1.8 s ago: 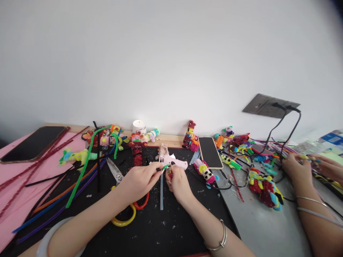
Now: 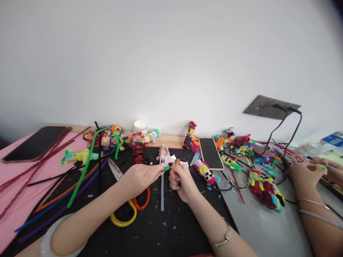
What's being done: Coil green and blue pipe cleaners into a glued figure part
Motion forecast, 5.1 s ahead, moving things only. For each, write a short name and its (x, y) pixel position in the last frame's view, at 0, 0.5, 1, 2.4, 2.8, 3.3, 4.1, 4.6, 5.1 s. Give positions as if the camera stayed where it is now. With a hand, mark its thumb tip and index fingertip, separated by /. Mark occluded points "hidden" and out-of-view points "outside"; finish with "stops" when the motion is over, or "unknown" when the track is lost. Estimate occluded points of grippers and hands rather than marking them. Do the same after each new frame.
small green pipe cleaner coil: (167, 168) (166, 168) (165, 168) (164, 162) (166, 163) (166, 164) stops
red lighter: (177, 166) (177, 165) (177, 165) (178, 171) (173, 174) (172, 174) (172, 175) (172, 175) (174, 173)
left hand: (160, 173)/(163, 169) (159, 174)/(164, 169) (159, 171)/(161, 166) (160, 164)/(160, 164) (162, 168)/(161, 167) (162, 170)/(162, 169) stops
right hand: (171, 163)/(176, 174) (170, 170)/(179, 173) (170, 171)/(173, 168) (177, 159)/(175, 175) (173, 165)/(173, 180) (172, 167)/(173, 181) (172, 166)/(173, 181) (171, 168)/(173, 180) (175, 164)/(173, 178)

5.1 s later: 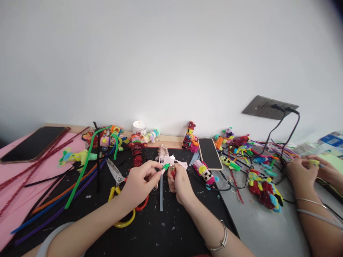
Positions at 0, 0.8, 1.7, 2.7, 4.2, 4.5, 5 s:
small green pipe cleaner coil: (166, 166) (160, 157) (147, 165) (147, 171) (136, 157) (124, 147) (109, 139)
red lighter: (173, 173) (176, 175) (172, 184) stops
left hand: (161, 171)/(161, 171) (158, 159)/(157, 160) (143, 166)/(142, 168) (143, 173)/(144, 169) (134, 158)/(132, 153) (121, 149)/(117, 144) (108, 143)/(101, 138)
right hand: (174, 164)/(172, 179) (174, 167)/(172, 173) (175, 176)/(166, 170) (153, 171)/(150, 169) (150, 164)/(149, 164) (133, 202)/(132, 186) (133, 197)/(133, 181)

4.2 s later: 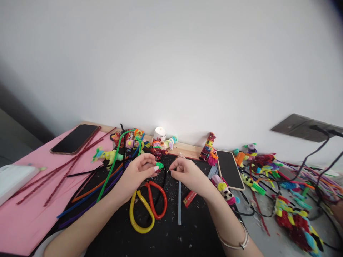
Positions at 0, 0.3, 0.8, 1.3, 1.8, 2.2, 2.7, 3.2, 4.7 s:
small green pipe cleaner coil: (160, 166) (150, 154) (138, 146) (142, 148) (162, 168) stops
scissors with red and yellow handles: (144, 193) (142, 193) (148, 189) (172, 193) (187, 184) (180, 191) stops
left hand: (159, 167)/(156, 160) (148, 156)/(144, 150) (138, 149)/(132, 143) (141, 150)/(136, 146) (160, 168)/(155, 162) (160, 167)/(154, 162) (160, 167)/(154, 162) (160, 168)/(154, 162) (160, 168)/(158, 165)
right hand: (172, 174)/(170, 173) (152, 210)/(152, 193) (156, 206)/(155, 188) (173, 211)/(175, 205) (180, 192)/(184, 193) (178, 199)/(185, 200) (177, 201)/(186, 202) stops

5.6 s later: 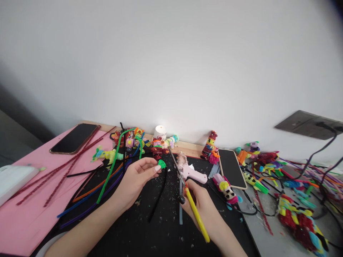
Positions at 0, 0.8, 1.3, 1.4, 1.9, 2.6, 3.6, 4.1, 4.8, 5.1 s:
scissors with red and yellow handles: (185, 187) (182, 192) stops
right hand: (177, 200)/(185, 198) (172, 205)/(183, 207) (172, 205)/(184, 208) (172, 206)/(184, 208) (174, 203)/(184, 207) (173, 203)/(183, 207) (172, 202)/(185, 208) (173, 202)/(188, 206) (175, 204)/(185, 203) (174, 206)/(187, 205)

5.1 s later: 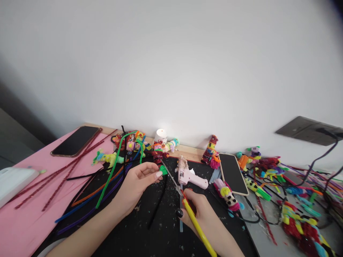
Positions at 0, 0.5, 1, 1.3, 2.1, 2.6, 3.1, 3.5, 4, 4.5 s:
scissors with red and yellow handles: (184, 198) (184, 199) (184, 199) (185, 199) (185, 198) (185, 199) (187, 200) (192, 190) (188, 189) (188, 194)
right hand: (174, 213)/(187, 212) (174, 211)/(185, 213) (173, 210)/(187, 213) (175, 207)/(188, 214) (175, 216)/(183, 210) (176, 213)/(188, 214) (180, 209)/(193, 214) (184, 200)/(191, 207) (180, 201)/(186, 203) (183, 208)/(191, 207)

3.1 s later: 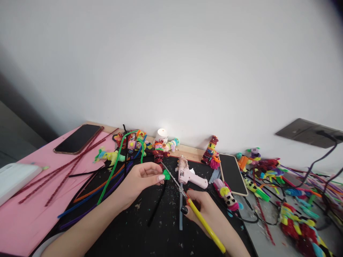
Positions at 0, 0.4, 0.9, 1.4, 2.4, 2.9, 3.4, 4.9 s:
small green pipe cleaner coil: (167, 174) (165, 172) (161, 169) (162, 170) (166, 175) stops
scissors with red and yellow handles: (188, 199) (192, 189) (189, 188) (188, 193) (189, 202) stops
left hand: (165, 177)/(162, 173) (163, 173)/(160, 171) (160, 168)/(160, 166) (162, 171)/(162, 167) (164, 176)/(162, 171) (165, 175)/(161, 169) (164, 175)/(161, 170) (165, 176)/(160, 173)
right hand: (180, 208)/(193, 213) (184, 198)/(191, 205) (181, 199)/(186, 201) (183, 206)/(191, 206) (185, 213)/(183, 210) (186, 209)/(184, 212) (182, 211)/(186, 222) (180, 213)/(182, 218)

